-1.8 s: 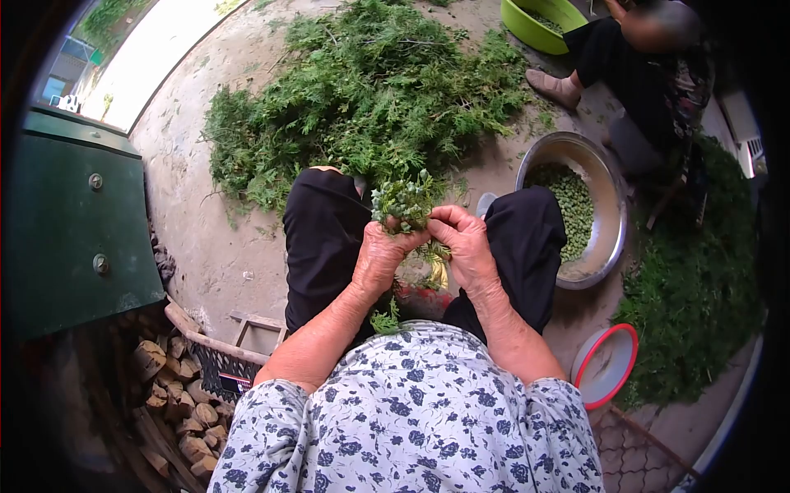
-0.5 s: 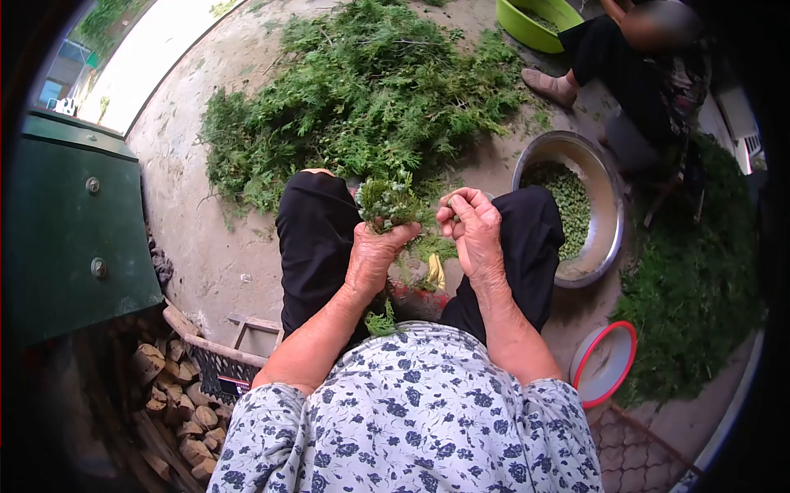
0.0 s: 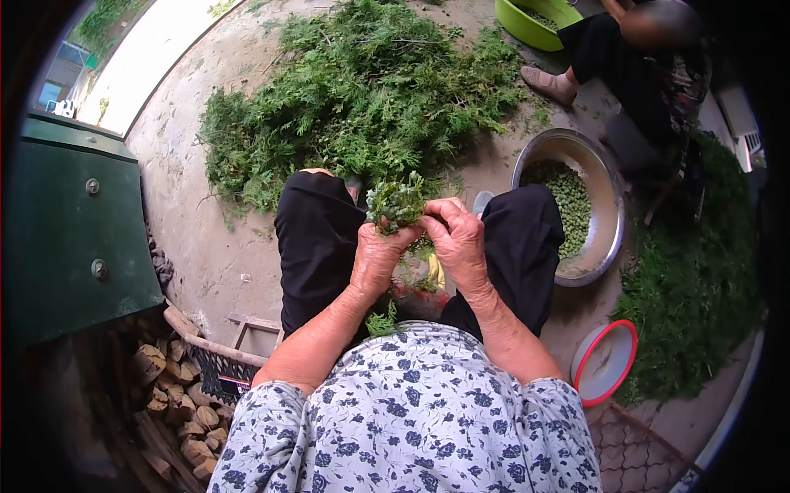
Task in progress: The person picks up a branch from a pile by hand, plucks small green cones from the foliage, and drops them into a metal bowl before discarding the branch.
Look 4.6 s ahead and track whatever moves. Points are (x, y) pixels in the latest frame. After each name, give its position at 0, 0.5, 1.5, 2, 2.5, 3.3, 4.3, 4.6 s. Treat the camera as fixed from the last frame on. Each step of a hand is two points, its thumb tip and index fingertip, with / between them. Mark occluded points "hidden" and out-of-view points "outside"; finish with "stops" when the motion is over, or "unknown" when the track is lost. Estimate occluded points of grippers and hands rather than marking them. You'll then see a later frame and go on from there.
green cypress branch with cones: (394, 207) (384, 204) (406, 204) (408, 204) (406, 204) (422, 208) (422, 218) (420, 218)
left hand: (419, 228)/(418, 219) (413, 216)/(411, 212) (427, 237)/(421, 228) (414, 215)/(416, 223) (410, 216)/(411, 219) (424, 229)/(423, 230) (426, 240)/(426, 238) (423, 241)/(426, 236)
right hand: (426, 220)/(427, 209) (549, 185)/(553, 177) (429, 212)/(429, 212) (427, 226)/(426, 220) (443, 213)/(441, 208) (485, 186)/(481, 179) (473, 192)/(467, 183) (453, 210)/(443, 200)

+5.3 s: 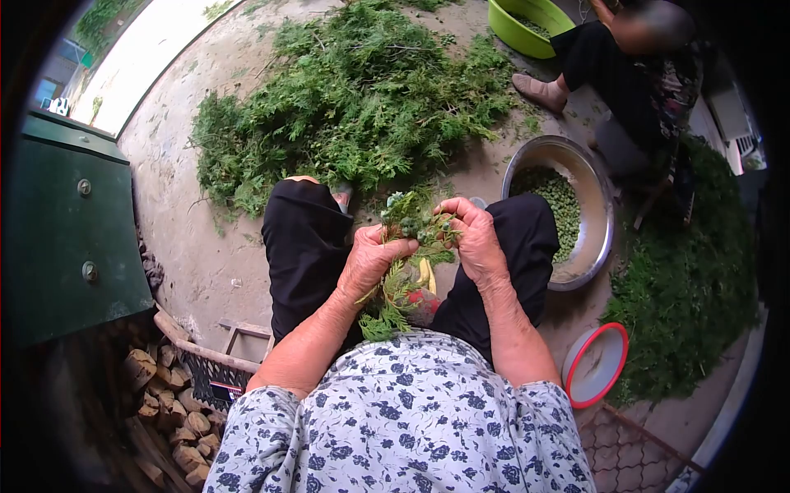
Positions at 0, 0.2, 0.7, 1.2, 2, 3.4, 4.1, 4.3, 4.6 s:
green cypress branch with cones: (411, 222) (408, 224) (409, 222) (404, 219) (406, 223) (387, 215) (396, 216) stops
left hand: (414, 246)/(420, 235) (414, 249)/(417, 240) (413, 251)/(418, 237) (413, 246)/(416, 235) (417, 248)/(419, 236) (406, 237)/(405, 228) stops
right hand: (439, 220)/(434, 213) (452, 208)/(447, 203) (436, 226)/(432, 211) (458, 207)/(459, 201) (431, 226)/(431, 215) (479, 201)/(468, 203) (475, 192)/(472, 197) (472, 197)/(467, 198) (444, 221)/(442, 212)

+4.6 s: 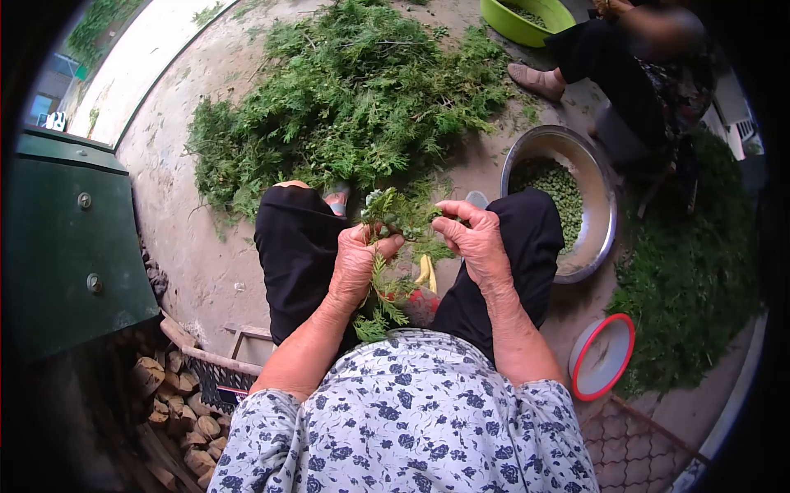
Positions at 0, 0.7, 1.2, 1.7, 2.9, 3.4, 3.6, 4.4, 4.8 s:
green cypress branch with cones: (393, 218) (386, 215) (386, 215) (387, 213) (388, 209) (398, 206) (396, 205) (395, 216) (373, 218)
left hand: (401, 239)/(399, 232) (399, 234)/(398, 226) (401, 232)/(401, 221) (405, 231)/(403, 223) (398, 226)/(399, 218) (400, 225)/(404, 219) (396, 220)/(403, 216) (405, 236)/(403, 229) (395, 234)/(395, 232)
right hand: (438, 221)/(435, 211) (454, 204)/(451, 201) (418, 230)/(416, 225) (446, 208)/(440, 209) (527, 189)/(529, 177) (625, 210)/(628, 203) (577, 176)/(580, 162) (410, 223)/(412, 217) (450, 199)/(442, 204)

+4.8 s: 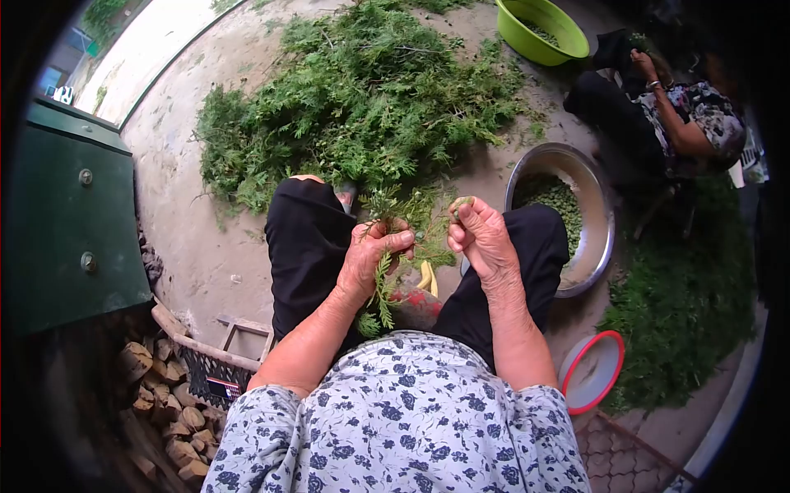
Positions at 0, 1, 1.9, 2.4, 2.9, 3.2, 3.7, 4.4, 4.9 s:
green cypress branch with cones: (390, 218) (400, 214) (401, 219) (399, 219) (400, 218) (407, 225) (408, 226) (402, 227) (410, 240)
left hand: (411, 235)/(410, 234) (416, 235)/(401, 202) (409, 231)/(412, 228) (409, 232)/(408, 228) (410, 234)/(408, 231) (414, 238)/(413, 235) (412, 242)/(414, 245) (410, 247)/(411, 246) (417, 252)/(417, 259)
right hand: (465, 206)/(457, 210) (422, 237)/(433, 192) (427, 227)/(417, 221) (424, 228)/(417, 226) (428, 228)/(420, 234) (436, 228)/(432, 210) (423, 236)/(417, 222) (452, 212)/(443, 206) (451, 211)/(436, 216)

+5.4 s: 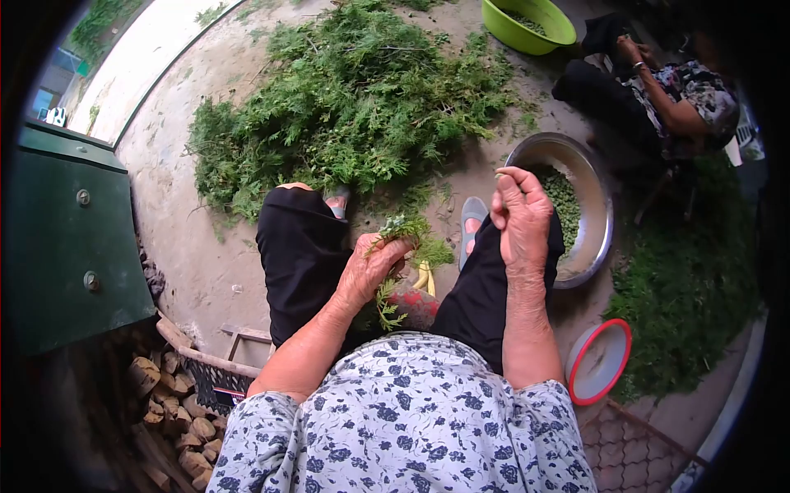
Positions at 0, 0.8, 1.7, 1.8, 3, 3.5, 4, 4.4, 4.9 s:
green cypress branch with cones: (400, 234) (410, 252) (393, 163) (391, 167) (385, 178) (388, 182) stops
left hand: (409, 251)/(410, 255) (409, 247)/(402, 249) (403, 158)/(395, 156) (401, 161)/(393, 160) (389, 170)/(385, 170) (395, 176)/(392, 173) (389, 175)/(388, 173) (401, 181)/(397, 180) (396, 178)/(392, 178)
right hand: (506, 178)/(502, 174) (615, 206)/(618, 202) (435, 175)/(447, 147) (426, 182)/(436, 155) (467, 160)/(464, 157) (423, 178)/(420, 182) (467, 161)/(457, 161) (413, 179)/(418, 178) (451, 161)/(446, 163)

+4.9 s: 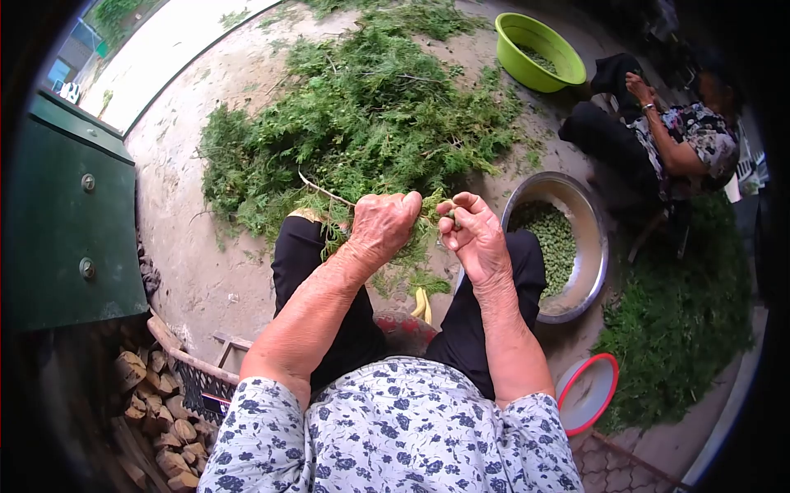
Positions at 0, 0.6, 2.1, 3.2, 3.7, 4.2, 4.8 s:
green cypress branch with cones: (400, 217) (401, 219) (356, 157) hidden hidden hidden hidden
left hand: (408, 211)/(405, 211) (412, 216)/(409, 210) (351, 139)/(351, 136) (318, 145)/(325, 144) (313, 144)/(319, 143) (300, 174)/(309, 160) (272, 203)/(286, 179)
right hand: (464, 201)/(458, 203) (433, 224)/(432, 212) (483, 214)/(479, 199) (453, 288)/(453, 286) (374, 26)/(379, 17) (372, 281)/(373, 274) (380, 306)/(381, 296)

